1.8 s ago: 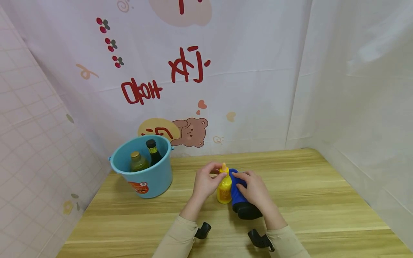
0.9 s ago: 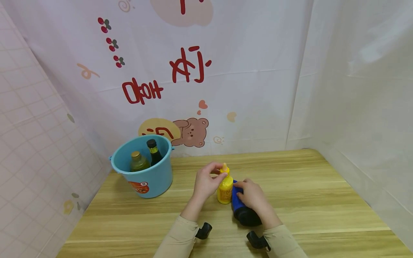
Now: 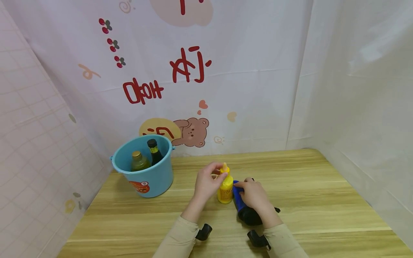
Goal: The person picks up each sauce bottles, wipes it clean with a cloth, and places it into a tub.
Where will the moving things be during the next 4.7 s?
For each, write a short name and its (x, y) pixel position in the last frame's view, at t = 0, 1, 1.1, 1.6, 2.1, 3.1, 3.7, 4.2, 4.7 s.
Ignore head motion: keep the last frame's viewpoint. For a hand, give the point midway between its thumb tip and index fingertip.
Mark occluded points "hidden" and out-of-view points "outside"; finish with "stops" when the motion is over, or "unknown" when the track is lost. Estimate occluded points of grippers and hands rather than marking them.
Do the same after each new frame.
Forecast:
blue and black cloth: (243, 204) (254, 192) (254, 192) (251, 189) (241, 189) (238, 190) (241, 194) (241, 203) (244, 187)
right hand: (239, 190) (252, 175) (252, 175) (248, 173) (237, 173) (233, 177) (236, 180) (237, 190) (239, 172)

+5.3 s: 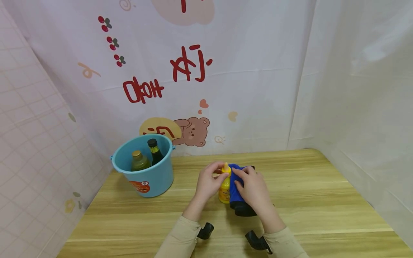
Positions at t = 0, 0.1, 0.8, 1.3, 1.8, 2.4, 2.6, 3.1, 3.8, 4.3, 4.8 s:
blue and black cloth: (239, 191) (239, 191) (242, 196) (242, 204) (245, 201) (250, 189) (250, 188) (251, 187) (249, 184) (244, 186) (240, 190)
right hand: (234, 177) (235, 177) (238, 182) (237, 191) (241, 187) (245, 174) (246, 173) (247, 172) (245, 169) (239, 171) (236, 176)

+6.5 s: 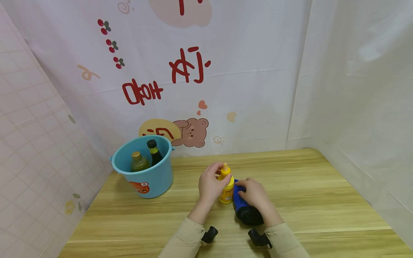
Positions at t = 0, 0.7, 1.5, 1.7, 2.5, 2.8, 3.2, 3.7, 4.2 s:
blue and black cloth: (243, 204) (241, 192) (241, 195) (241, 196) (242, 204) (245, 198) (246, 194) (244, 187) (240, 187)
right hand: (238, 189) (236, 176) (236, 181) (237, 182) (238, 190) (241, 184) (242, 179) (240, 171) (236, 172)

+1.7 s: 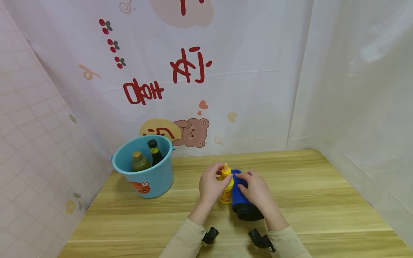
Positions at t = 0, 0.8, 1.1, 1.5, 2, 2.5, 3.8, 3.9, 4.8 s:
blue and black cloth: (242, 196) (243, 204) (246, 199) (247, 195) (245, 187) (241, 187) (240, 194) (241, 196) (244, 199)
right hand: (238, 183) (239, 190) (242, 184) (242, 179) (241, 172) (236, 172) (236, 180) (236, 182) (239, 185)

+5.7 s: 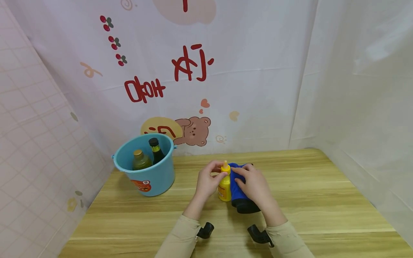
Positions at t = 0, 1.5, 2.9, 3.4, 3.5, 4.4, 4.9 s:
blue and black cloth: (241, 189) (241, 202) (256, 195) (260, 192) stops
right hand: (234, 176) (237, 188) (251, 180) (256, 177) (256, 178) (257, 177) (259, 177)

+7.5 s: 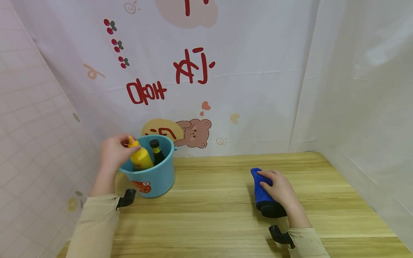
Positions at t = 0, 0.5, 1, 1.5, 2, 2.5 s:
yellow squeeze bottle: (140, 157) (141, 163) (145, 166) stops
left hand: (135, 145) (140, 156) (144, 162) (146, 166) (146, 163) (145, 158)

